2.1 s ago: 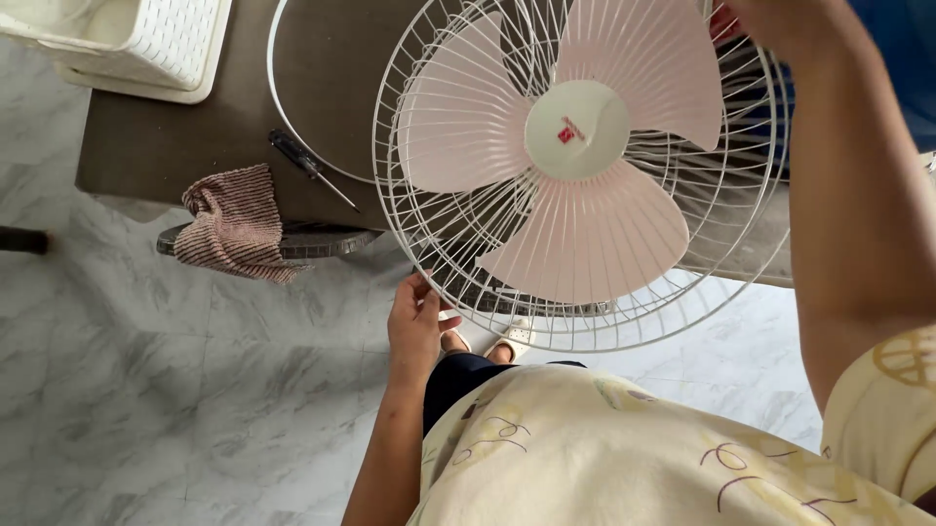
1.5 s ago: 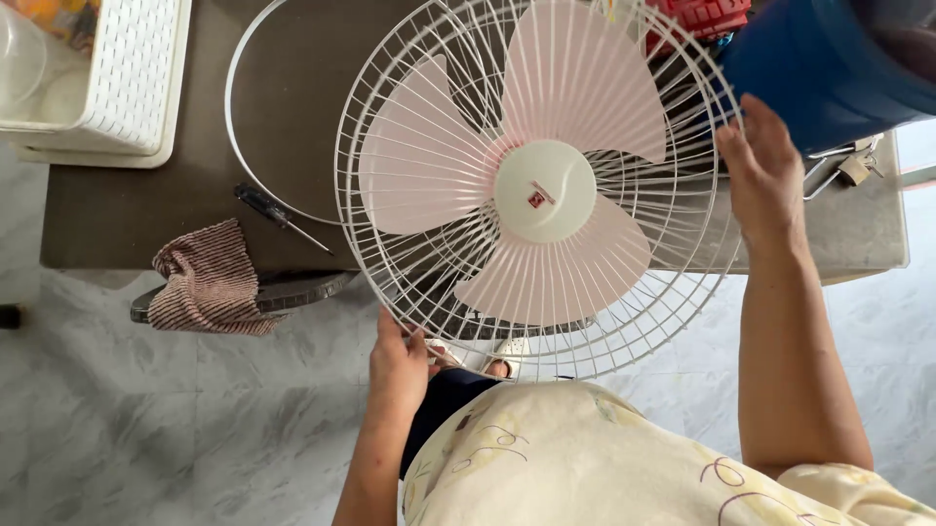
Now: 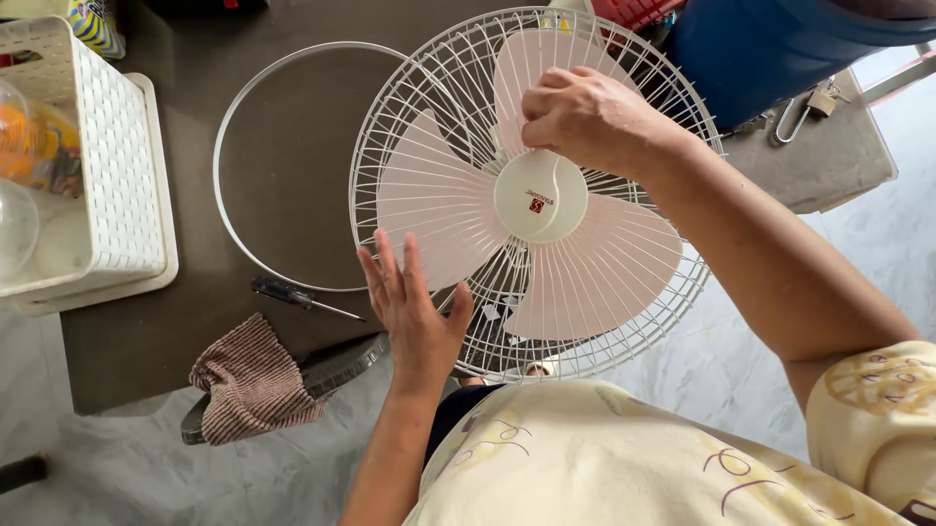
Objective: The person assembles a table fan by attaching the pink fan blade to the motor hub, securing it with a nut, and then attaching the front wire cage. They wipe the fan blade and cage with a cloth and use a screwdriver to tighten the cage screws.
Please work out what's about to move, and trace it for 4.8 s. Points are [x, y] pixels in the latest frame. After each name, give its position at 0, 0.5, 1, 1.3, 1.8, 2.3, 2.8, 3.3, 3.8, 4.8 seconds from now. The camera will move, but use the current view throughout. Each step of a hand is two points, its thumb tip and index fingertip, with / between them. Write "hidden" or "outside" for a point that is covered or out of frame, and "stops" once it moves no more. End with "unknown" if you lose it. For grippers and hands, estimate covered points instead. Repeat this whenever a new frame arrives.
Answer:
white plastic cage rim ring: [341, 167] [341, 167] [341, 167] [341, 167] [341, 167] [341, 167] [358, 167] [242, 158] [70, 122] [533, 173]
left hand: [465, 281]/[412, 237] [469, 197]/[458, 182] [386, 223]/[352, 210] [394, 225]/[354, 212] [398, 227]/[352, 214] [371, 236]/[345, 218] [354, 276]/[360, 301] [181, 259]/[200, 255] outside/[52, 292] [338, 255]/[331, 225]
right hand: [541, 152]/[532, 142] [765, 116]/[772, 107] [731, 171]/[723, 151] [634, 144]/[632, 133] [566, 132]/[562, 119] [586, 92]/[584, 86] [575, 183]/[569, 178] [563, 223]/[555, 217] [561, 221]/[554, 211] [732, 181]/[745, 157]

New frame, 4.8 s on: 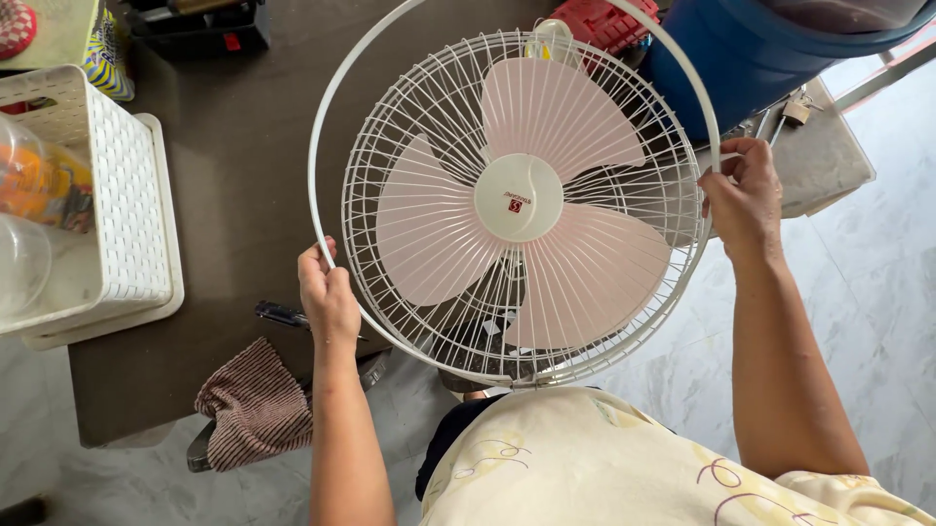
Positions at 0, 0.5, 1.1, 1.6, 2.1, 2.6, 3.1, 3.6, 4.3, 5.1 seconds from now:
white wire front fan cage: [519, 199] [519, 199] [519, 199] [519, 199] [519, 199] [519, 199] [518, 196] [511, 193] [516, 190] [516, 231]
white plastic cage rim ring: [515, 175] [526, 197] [520, 214] [522, 229] [526, 226] [525, 213] [518, 226] [520, 228] [522, 222] [507, 224]
left hand: [336, 266]/[328, 239] [340, 255]/[336, 240] [334, 263]/[329, 241] [332, 242]/[336, 231] [332, 220]/[334, 205] [330, 194]/[340, 193] [368, 104]/[376, 115] [371, 109]/[380, 116] [357, 126]/[373, 116] [337, 164]/[353, 148]
right hand: [709, 171]/[719, 146] [717, 195]/[727, 182] [711, 201]/[711, 188] [706, 173]/[700, 165] [704, 150]/[705, 144] [693, 114]/[685, 109] [613, 55]/[611, 61] [607, 62]/[594, 59] [628, 64]/[608, 61] [698, 243]/[677, 219]

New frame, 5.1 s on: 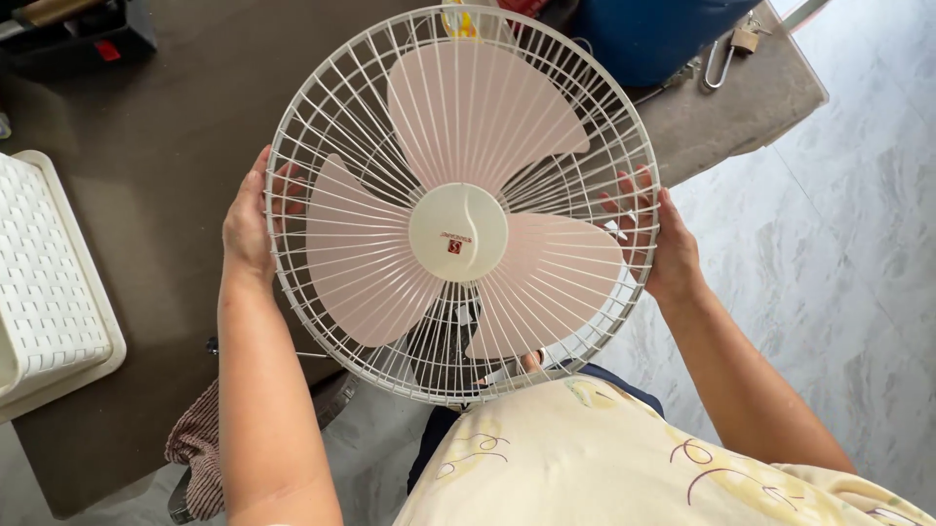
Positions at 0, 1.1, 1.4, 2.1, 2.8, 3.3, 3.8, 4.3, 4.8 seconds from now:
white wire front fan cage: [458, 229] [474, 198] [469, 165] [451, 160] [448, 155] [454, 162] [448, 158] [444, 158] [447, 178]
white plastic cage rim ring: [462, 205] [468, 196] [467, 169] [454, 158] [455, 151] [460, 154] [452, 157] [448, 157] [440, 161]
left hand: [255, 174]/[272, 151] [289, 289]/[314, 258] [289, 271]/[324, 240] [339, 294]/[370, 264] [421, 314]/[426, 286] [454, 322]/[459, 298] [453, 327]/[479, 327] stops
right hand: [665, 191]/[640, 168] [677, 198]/[645, 174] [675, 175]/[641, 152] [639, 187]/[590, 174] [623, 206]/[572, 196] [627, 202]/[576, 195] [620, 198]/[571, 191] [622, 200]/[569, 192] [629, 213]/[601, 212]

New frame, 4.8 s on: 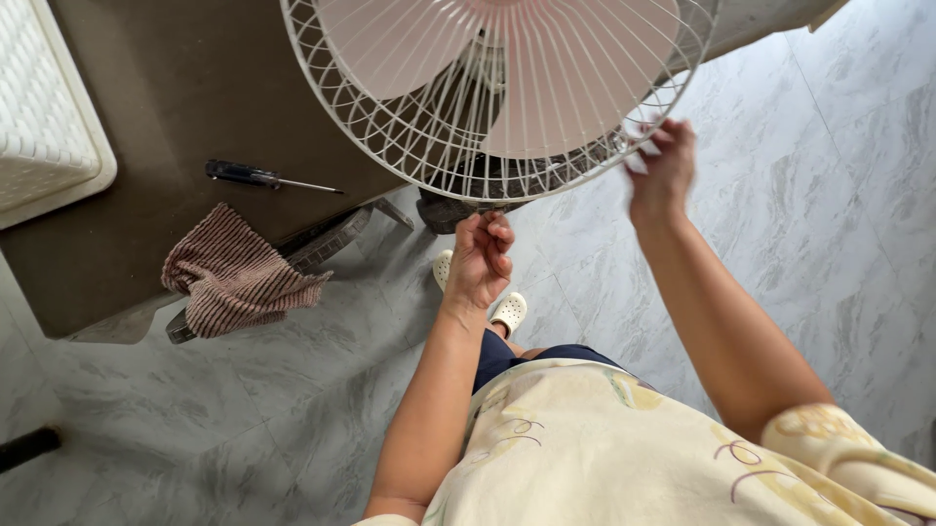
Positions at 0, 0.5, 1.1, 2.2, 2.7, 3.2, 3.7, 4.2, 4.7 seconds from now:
white plastic cage rim ring: [500, 18] [535, 14] [505, 32] [510, 47] [514, 48] stops
black-handled screwdriver: [273, 180] [237, 199] [237, 261] [587, 258] [597, 256] [591, 258] [583, 261] [582, 262] [582, 272]
left hand: [478, 213]/[495, 219] [502, 251]/[522, 244] [494, 273]/[504, 259] [473, 224]/[490, 230] [470, 231]/[487, 235] [467, 231]/[486, 236] [466, 231]/[484, 237] [466, 234]/[484, 240] [469, 250]/[487, 257]
right hand: [686, 122]/[654, 119] [340, 233]/[331, 229] [323, 244]/[334, 239] [600, 248]/[583, 235] [597, 243]/[582, 231] [590, 243]/[576, 230] [591, 259]/[590, 229] [597, 263]/[599, 232] [606, 273]/[605, 244]

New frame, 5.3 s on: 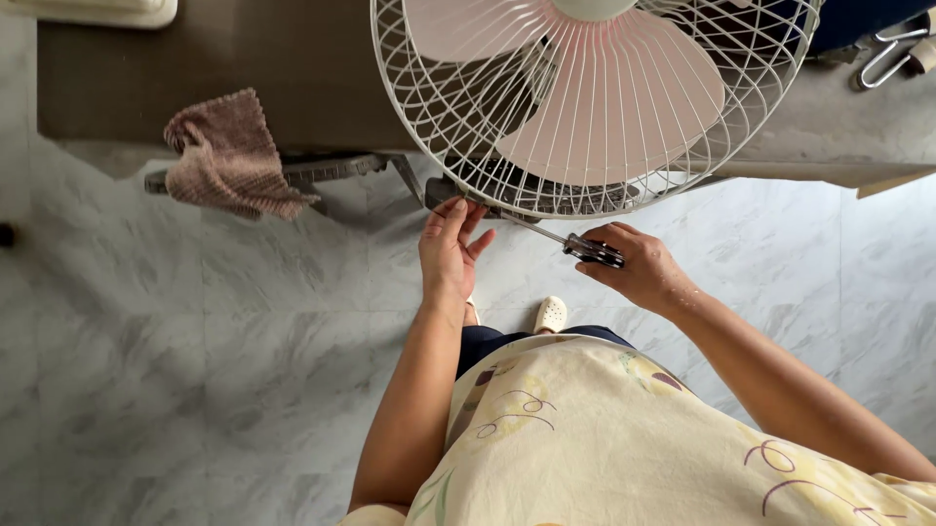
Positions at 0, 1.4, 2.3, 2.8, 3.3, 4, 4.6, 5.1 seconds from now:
left hand: [461, 206]/[460, 203] [490, 216]/[478, 213] [484, 214]/[471, 209] stops
right hand: [582, 269]/[585, 244] [595, 278]/[596, 248] [603, 273]/[609, 251] [605, 269]/[610, 255] [604, 273]/[612, 261] [614, 257]/[614, 243] [602, 277]/[611, 267] [609, 264]/[617, 253]

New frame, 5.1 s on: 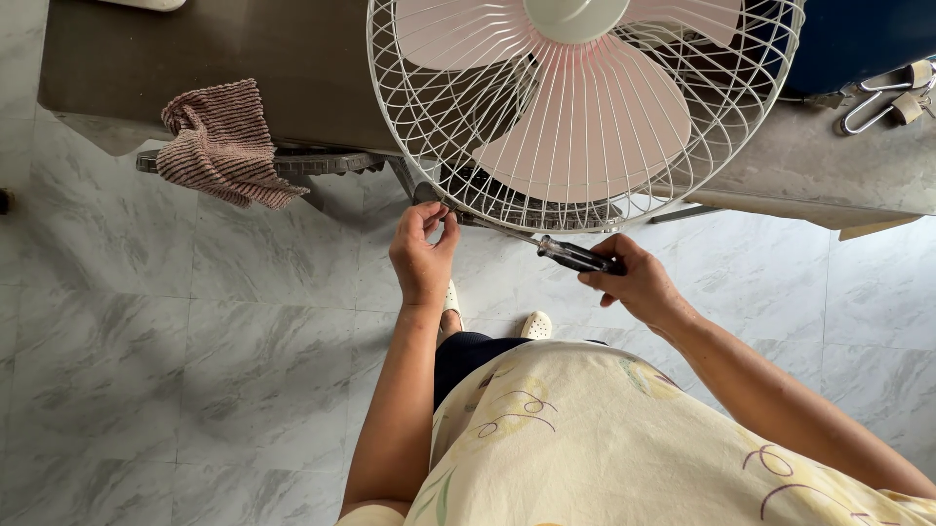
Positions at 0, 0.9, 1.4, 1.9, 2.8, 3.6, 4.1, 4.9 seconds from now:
right hand: [581, 275]/[591, 263] [582, 284]/[594, 269] [582, 276]/[586, 275] [578, 275]/[587, 267] [575, 282]/[579, 280] [562, 285]/[564, 286] [566, 287]/[570, 267] [568, 288]/[580, 276]

